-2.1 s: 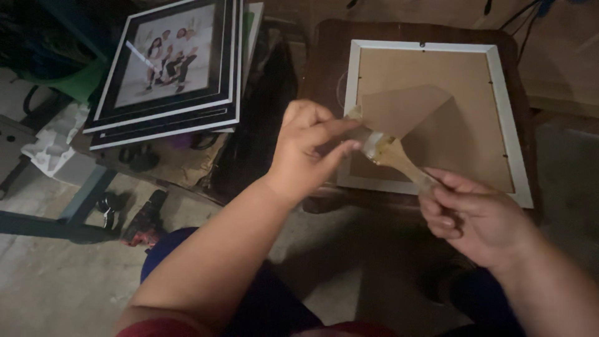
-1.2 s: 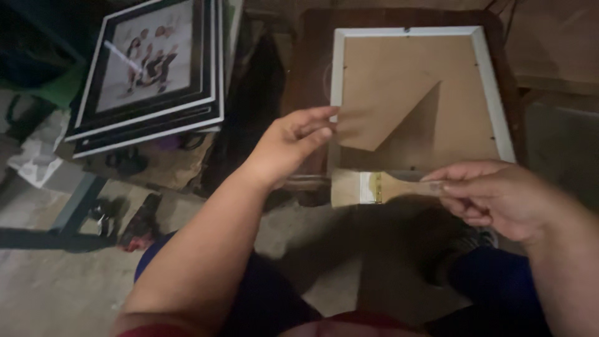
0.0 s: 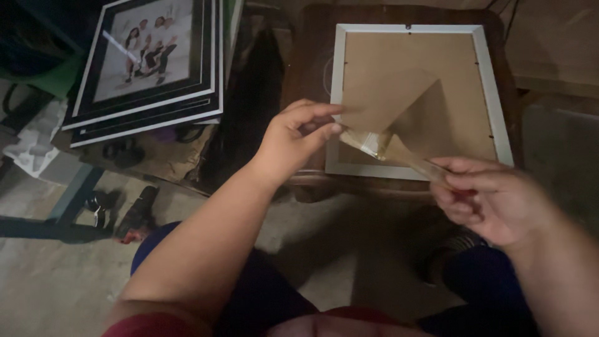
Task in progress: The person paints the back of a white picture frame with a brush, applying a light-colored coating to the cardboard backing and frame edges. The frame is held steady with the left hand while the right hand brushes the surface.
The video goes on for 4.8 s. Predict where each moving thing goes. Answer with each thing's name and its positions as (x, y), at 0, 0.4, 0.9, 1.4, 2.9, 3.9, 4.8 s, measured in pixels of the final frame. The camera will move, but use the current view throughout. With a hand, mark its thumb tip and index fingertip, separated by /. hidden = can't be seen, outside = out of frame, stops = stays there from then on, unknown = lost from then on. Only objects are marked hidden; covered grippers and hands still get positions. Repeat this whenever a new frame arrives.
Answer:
wooden paintbrush with red handle tip: (398, 154) (416, 142) (427, 122) (388, 146) (401, 147) (450, 114) (410, 174)
left hand: (338, 132)/(343, 110) (341, 133)/(343, 115) (338, 134)/(338, 118) (341, 131)/(337, 120) (335, 129)/(333, 121) (335, 130)/(332, 126) (332, 133)/(331, 127)
right hand: (454, 179)/(427, 167) (456, 166)/(447, 154) (437, 142)/(431, 130) (429, 179)/(404, 164) (450, 181)/(429, 169) (479, 145)/(476, 136) (466, 189)/(444, 181)

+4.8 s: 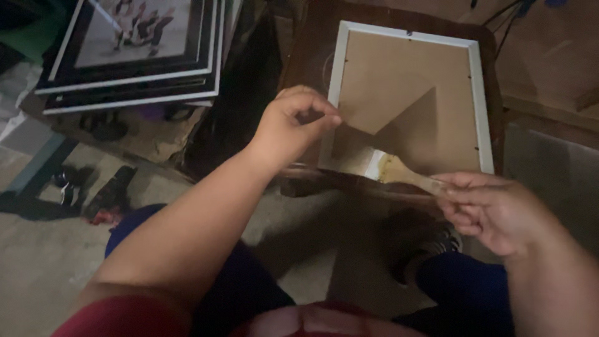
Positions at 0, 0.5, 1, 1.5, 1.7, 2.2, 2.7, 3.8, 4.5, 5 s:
wooden paintbrush with red handle tip: (401, 173) (426, 123) (368, 147) (429, 131) (433, 112) (431, 111) (472, 120) (357, 179) (411, 159) (417, 111)
cardboard easel stand of the picture frame: (384, 103) (391, 99) (380, 105) (378, 101) (387, 94) (411, 89) (407, 87) (401, 91) (403, 94) (398, 93)
left hand: (336, 124)/(335, 119) (339, 124)/(336, 118) (335, 125)/(334, 117) (339, 118)/(335, 112) (339, 115)/(337, 108) (337, 111)/(335, 105) (335, 111)/(333, 105) (334, 115)/(334, 108) stops
right hand: (452, 192)/(432, 183) (433, 147)/(433, 142) (401, 186)/(381, 165) (457, 170)/(456, 149) (442, 151)/(438, 123) (423, 146)/(420, 112) (473, 150)/(475, 136) (379, 214)/(375, 184) (413, 210)/(419, 180) (405, 153)/(409, 126)

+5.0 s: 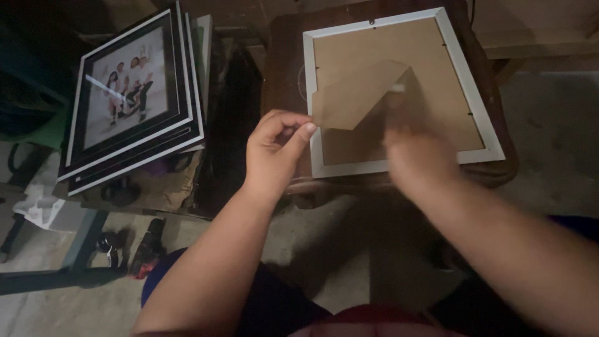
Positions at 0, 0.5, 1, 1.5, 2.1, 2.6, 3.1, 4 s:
wooden paintbrush with red handle tip: (397, 99) (372, 156) (394, 151) (460, 170) (378, 171) (483, 88) (460, 60) (423, 61)
cardboard easel stand of the picture frame: (356, 95) (353, 98) (353, 104) (349, 115) (353, 118) (349, 126) stops
left hand: (314, 129)/(311, 125) (313, 132)/(310, 127) (315, 135)/(311, 128) (315, 145)/(310, 137) (316, 167)/(319, 158) (318, 168)/(318, 158) (316, 174)/(320, 160) (317, 178)/(321, 162)
right hand: (399, 143)/(394, 116) (401, 184)/(396, 166) (412, 200)/(413, 174) (496, 166)/(492, 157) (415, 164)/(400, 168) (493, 85)/(492, 83) (493, 35)/(504, 31) (457, 33)/(446, 49)

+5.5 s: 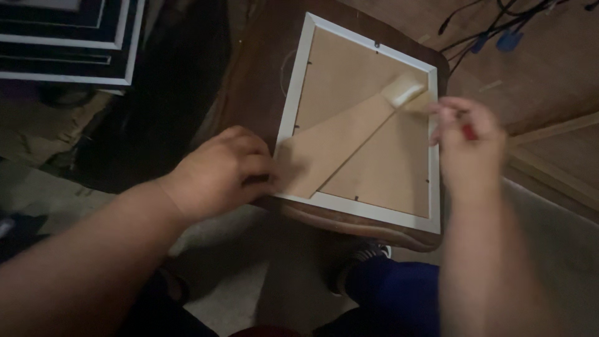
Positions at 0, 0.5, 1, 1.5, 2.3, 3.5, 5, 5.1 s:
wooden paintbrush with red handle tip: (423, 105) (439, 121) (463, 103) (371, 116) (356, 129) (401, 111) (445, 94) (424, 105)
right hand: (453, 111)/(449, 103) (480, 105)/(465, 111) (484, 118)/(497, 108) (396, 135)/(403, 124) (366, 157)/(369, 153) (397, 128)/(402, 123) (483, 96)/(490, 94) (461, 102)/(465, 101)

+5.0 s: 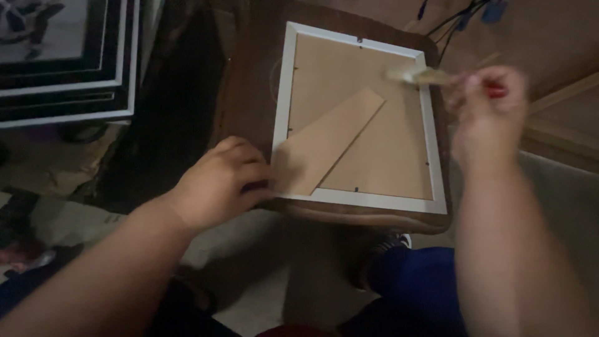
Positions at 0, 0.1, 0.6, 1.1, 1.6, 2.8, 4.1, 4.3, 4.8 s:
wooden paintbrush with red handle tip: (434, 78) (415, 92) (409, 127) (392, 164) (387, 180) (460, 122) (486, 141) (464, 138) (464, 130)
right hand: (473, 74)/(479, 70) (452, 83)/(455, 81) (443, 109)/(439, 131) (430, 152)/(419, 165) (411, 172)/(406, 180) (499, 120)/(492, 135) (521, 137)/(513, 132) (492, 138)/(483, 136) (471, 128)/(474, 123)

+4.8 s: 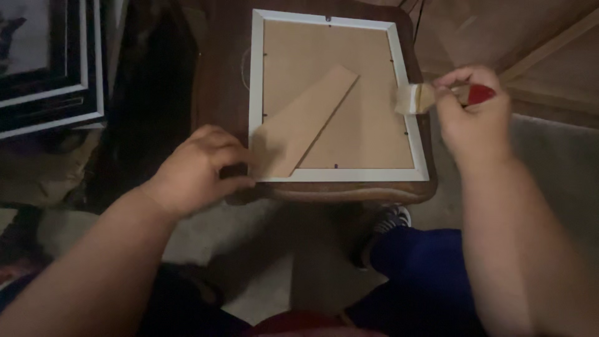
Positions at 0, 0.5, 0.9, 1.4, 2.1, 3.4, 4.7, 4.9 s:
wooden paintbrush with red handle tip: (436, 96) (437, 97) (425, 89) (437, 112) (461, 152) (385, 129) (399, 180) (281, 206)
left hand: (246, 183)/(250, 162) (248, 183)/(251, 161) (247, 182)/(251, 161) (247, 182)/(250, 160) (244, 176)/(250, 153) (246, 177)/(251, 152) (240, 175)/(249, 158) (231, 162)/(254, 153)
right hand: (443, 93)/(445, 88) (439, 86)/(445, 90) (424, 86)/(428, 82) (438, 101)/(445, 101) (447, 149)/(451, 147) (392, 118)/(393, 121) (383, 187)/(392, 179) (278, 241)/(269, 221)

